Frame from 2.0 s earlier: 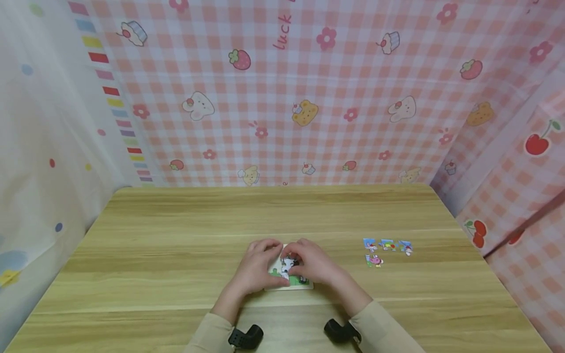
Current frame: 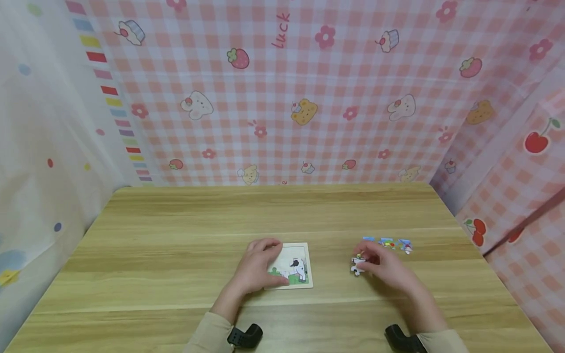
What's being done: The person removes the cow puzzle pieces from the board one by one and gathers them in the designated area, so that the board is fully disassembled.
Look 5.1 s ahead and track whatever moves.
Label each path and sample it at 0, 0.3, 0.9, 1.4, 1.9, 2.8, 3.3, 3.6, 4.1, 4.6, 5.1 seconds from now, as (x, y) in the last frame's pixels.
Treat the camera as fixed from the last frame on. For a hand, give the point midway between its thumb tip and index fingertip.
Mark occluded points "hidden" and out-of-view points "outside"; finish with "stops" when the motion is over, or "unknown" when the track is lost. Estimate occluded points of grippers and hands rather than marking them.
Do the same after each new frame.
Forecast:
white cow body puzzle piece: (358, 266) (378, 265) (392, 262) stops
right hand: (350, 256) (369, 255) (384, 252) (385, 250) (355, 247) (297, 257) stops

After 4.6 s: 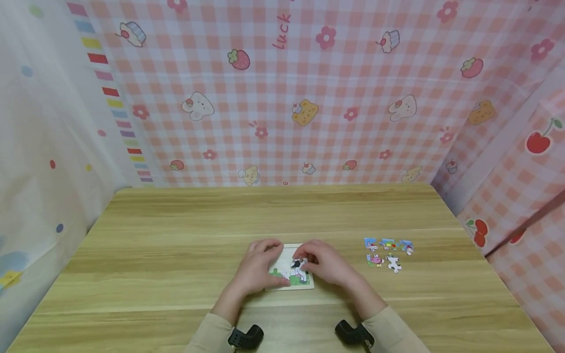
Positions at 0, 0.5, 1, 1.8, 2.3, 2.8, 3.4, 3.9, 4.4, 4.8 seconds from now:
black-spotted cow back puzzle piece: (299, 264) (300, 265) (300, 263) (344, 260) (393, 258) (410, 263) stops
right hand: (296, 259) (296, 260) (296, 258) (338, 252) (385, 250) (402, 254) (402, 253) (380, 247) (321, 256) (285, 267)

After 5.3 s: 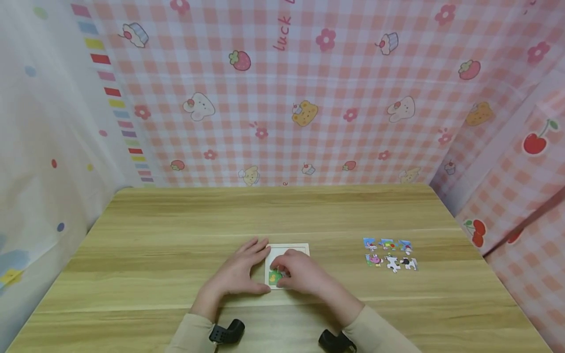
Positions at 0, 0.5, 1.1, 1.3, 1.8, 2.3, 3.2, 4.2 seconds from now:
green grass puzzle piece with yellow chick: (275, 277) (275, 277) (275, 277) (275, 277) (276, 277) (276, 276) (363, 275) (378, 277)
right hand: (274, 271) (274, 272) (277, 267) (277, 267) (275, 267) (275, 267) (357, 264) (370, 266)

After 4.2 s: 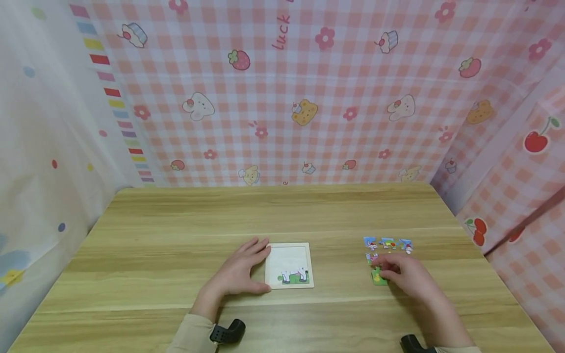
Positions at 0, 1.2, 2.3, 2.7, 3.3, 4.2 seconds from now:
right hand: (370, 265) (294, 267) (285, 273) (286, 273) (286, 270) (293, 267)

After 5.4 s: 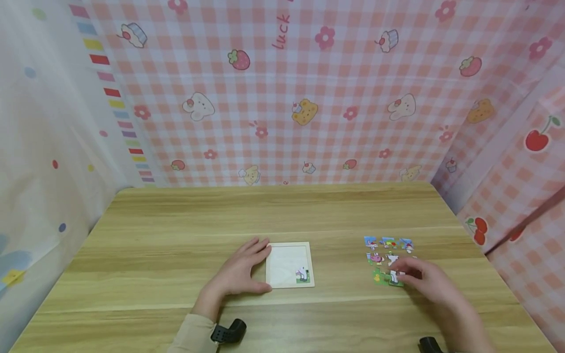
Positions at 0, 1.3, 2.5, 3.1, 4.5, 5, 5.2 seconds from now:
cow hind legs puzzle piece: (302, 275) (302, 275) (302, 275) (303, 276) (324, 265) (367, 262) (384, 264)
right hand: (385, 267) (388, 268) (300, 268) (299, 273) (320, 258) (362, 254) (379, 255)

